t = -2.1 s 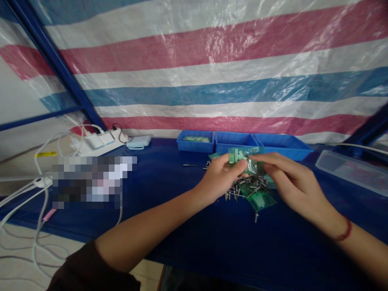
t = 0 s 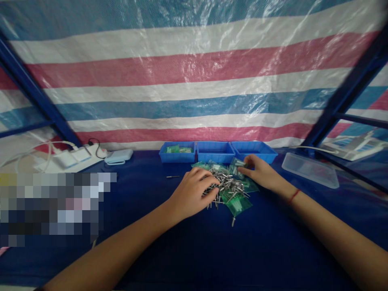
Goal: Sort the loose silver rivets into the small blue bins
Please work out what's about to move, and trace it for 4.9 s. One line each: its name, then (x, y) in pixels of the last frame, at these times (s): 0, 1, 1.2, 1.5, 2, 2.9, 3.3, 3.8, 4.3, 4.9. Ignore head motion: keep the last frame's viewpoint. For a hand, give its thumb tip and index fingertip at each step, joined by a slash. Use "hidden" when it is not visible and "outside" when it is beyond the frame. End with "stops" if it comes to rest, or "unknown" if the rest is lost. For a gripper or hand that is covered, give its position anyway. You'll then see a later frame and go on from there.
small green plastic packet: (239, 167) (221, 180) (218, 178) (213, 172) (219, 154) hidden hidden hidden hidden hidden
small green plastic packet: (238, 205) (238, 205) (238, 205) (238, 205) (238, 205) (238, 205) (241, 202) (228, 181) (217, 171) (223, 174)
left hand: (217, 189)/(220, 185) (204, 162)/(217, 175) (220, 177)/(220, 185) (216, 173)/(217, 173) (217, 185)/(213, 180) (227, 202)/(224, 199) (238, 214)/(231, 202) (219, 177)/(221, 179) (215, 175)/(216, 171) (213, 168)/(221, 175)
right hand: (239, 167)/(244, 166) (228, 183)/(223, 181) (231, 184)/(220, 184) (225, 186)/(222, 171) (223, 165)/(226, 161) (245, 155)/(247, 161) (242, 159)/(242, 164) (232, 167)/(234, 178) (219, 178)/(221, 184) (233, 174)/(223, 172)

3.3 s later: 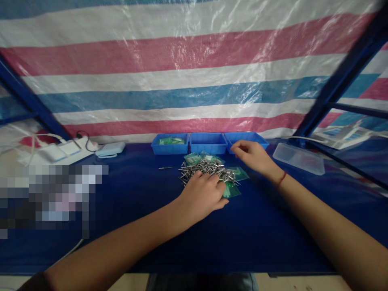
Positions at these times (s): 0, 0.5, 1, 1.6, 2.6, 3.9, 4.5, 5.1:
small green plastic packet: (230, 190) (218, 171) (206, 161) (211, 163) (168, 134) (170, 141) stops
small green plastic packet: (239, 174) (239, 174) (239, 174) (239, 174) (239, 174) (237, 169) (233, 169) (230, 155)
left hand: (227, 201)/(220, 190) (208, 167)/(211, 169) (205, 165)/(206, 161) (203, 157)/(211, 164) (165, 133)/(157, 127) (203, 172)/(206, 169) (203, 172)/(207, 170) (208, 174)/(210, 165)
right hand: (233, 149)/(233, 154) (221, 157)/(224, 167) (209, 167)/(211, 173) (222, 163)/(211, 161) (231, 140)/(228, 143) (237, 172)/(227, 167) (236, 172)/(227, 168) (232, 158)/(230, 153)

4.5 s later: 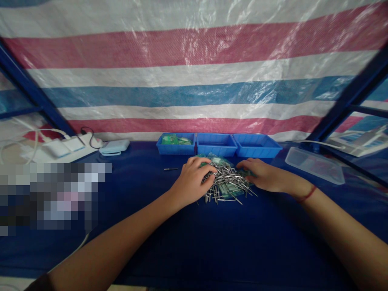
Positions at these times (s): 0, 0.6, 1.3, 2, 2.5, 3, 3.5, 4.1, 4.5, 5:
small green plastic packet: (244, 173) (245, 159) (221, 165) (210, 169) (188, 139) (185, 137) (177, 138) stops
small green plastic packet: (201, 160) (201, 160) (201, 160) (201, 160) (201, 160) (201, 160) (201, 160) (200, 146) (219, 161) (228, 165)
left hand: (212, 176)/(216, 173) (219, 178)/(220, 168) (223, 175)/(222, 165) (219, 163)/(219, 169) (190, 140)/(186, 138) (184, 136)/(181, 130) (198, 161)/(201, 157) (194, 151)/(196, 145) (217, 167)/(216, 158) (212, 157)/(216, 153)
right hand: (247, 176)/(236, 171) (245, 162)/(243, 156) (229, 173)/(228, 171) (228, 174)/(217, 169) (232, 167)/(228, 160) (237, 159)/(233, 162) (229, 162)/(228, 170) (226, 163)/(225, 157) (222, 168)/(226, 175) (231, 169)/(232, 169)

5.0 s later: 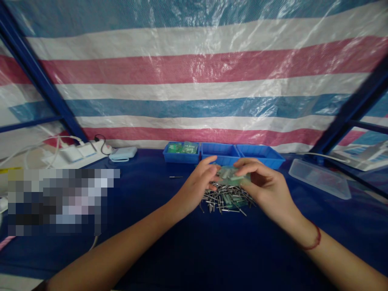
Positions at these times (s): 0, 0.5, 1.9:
small green plastic packet: (232, 175) (219, 172) (184, 149)
left hand: (217, 167)/(221, 163) (219, 173)/(220, 177) (201, 169)/(202, 162)
right hand: (235, 179)/(236, 179) (229, 179)/(231, 171) (230, 173)/(228, 173)

